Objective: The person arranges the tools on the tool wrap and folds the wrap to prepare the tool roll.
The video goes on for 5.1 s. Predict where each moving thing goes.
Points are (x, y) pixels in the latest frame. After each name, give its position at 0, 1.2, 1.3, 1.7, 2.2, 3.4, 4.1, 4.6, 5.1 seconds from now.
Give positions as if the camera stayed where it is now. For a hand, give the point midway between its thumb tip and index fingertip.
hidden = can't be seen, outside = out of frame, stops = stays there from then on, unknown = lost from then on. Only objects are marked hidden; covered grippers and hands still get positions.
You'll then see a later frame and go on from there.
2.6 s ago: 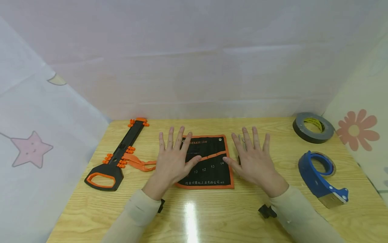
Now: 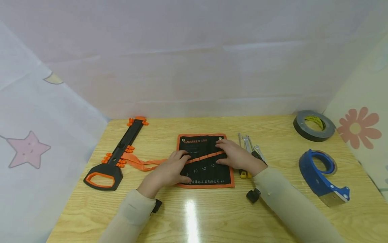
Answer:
left hand: (187, 168) (187, 162) (187, 162) (188, 162) (186, 169) (187, 163) stops
right hand: (210, 154) (214, 161) (214, 161) (213, 157) (210, 155) (213, 163) (214, 167) (213, 168) (214, 157)

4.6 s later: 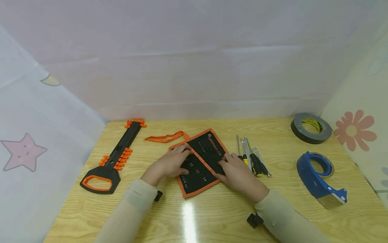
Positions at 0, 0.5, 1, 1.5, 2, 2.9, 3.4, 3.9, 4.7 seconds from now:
left hand: (187, 162) (187, 165) (187, 174) (187, 170) (188, 168) (188, 168) (189, 168) (188, 174) (187, 175)
right hand: (212, 170) (213, 159) (210, 160) (212, 163) (213, 165) (215, 168) (215, 167) (223, 160) (234, 164)

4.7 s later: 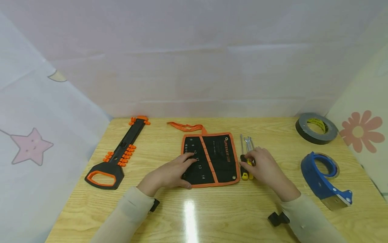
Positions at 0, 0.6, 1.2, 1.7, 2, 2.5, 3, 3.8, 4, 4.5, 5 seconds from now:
black-handled flathead screwdriver: (244, 159) (241, 159) (241, 157) (246, 155) (249, 155) (253, 153) (253, 154) (250, 164) (248, 166) (249, 168) (247, 171)
right hand: (238, 163) (236, 169) (239, 167) (245, 165) (250, 165) (253, 160) (258, 156) (255, 159) (254, 161) (254, 162) (252, 165)

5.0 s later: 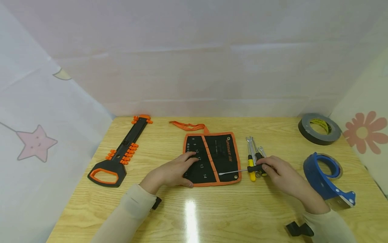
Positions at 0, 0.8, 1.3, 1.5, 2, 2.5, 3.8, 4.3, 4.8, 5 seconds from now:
black-handled flathead screwdriver: (249, 169) (244, 171) (239, 171) (238, 172) (234, 173) (229, 172) (224, 173) stops
right hand: (253, 165) (248, 170) (242, 171) (240, 171) (237, 173) (232, 173) (224, 172) (223, 174) (219, 174) (219, 174)

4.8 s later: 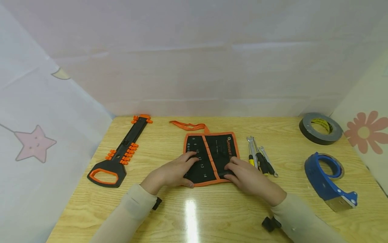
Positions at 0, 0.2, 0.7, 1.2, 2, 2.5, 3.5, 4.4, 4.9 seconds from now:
small yellow screwdriver: (252, 162) (252, 162) (252, 163) (252, 164) (250, 162) (253, 158) (249, 158) (240, 163) (237, 163)
right hand: (220, 175) (220, 174) (239, 165) (248, 171) (248, 172) (252, 164) (252, 161) (242, 165) (238, 164)

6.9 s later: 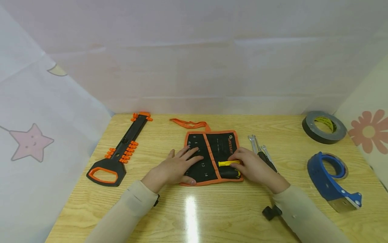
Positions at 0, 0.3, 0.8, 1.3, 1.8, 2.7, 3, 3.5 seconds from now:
right hand: (224, 164) (221, 165) (220, 165) (227, 163) (240, 160) (250, 163) stops

